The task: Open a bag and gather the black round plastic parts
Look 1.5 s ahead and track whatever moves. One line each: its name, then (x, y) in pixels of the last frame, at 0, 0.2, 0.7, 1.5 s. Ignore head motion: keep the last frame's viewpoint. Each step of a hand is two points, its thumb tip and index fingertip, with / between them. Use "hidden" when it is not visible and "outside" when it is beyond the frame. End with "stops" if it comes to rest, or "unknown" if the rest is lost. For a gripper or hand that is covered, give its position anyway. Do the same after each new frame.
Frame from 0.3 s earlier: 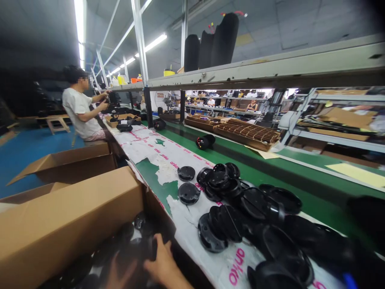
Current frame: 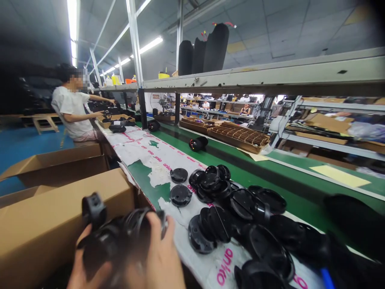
bunch of black round plastic parts: (120, 239) (164, 185) (185, 184) (185, 182)
right hand: (135, 269)/(148, 218) (176, 209)/(191, 176) (194, 207)/(207, 185) unknown

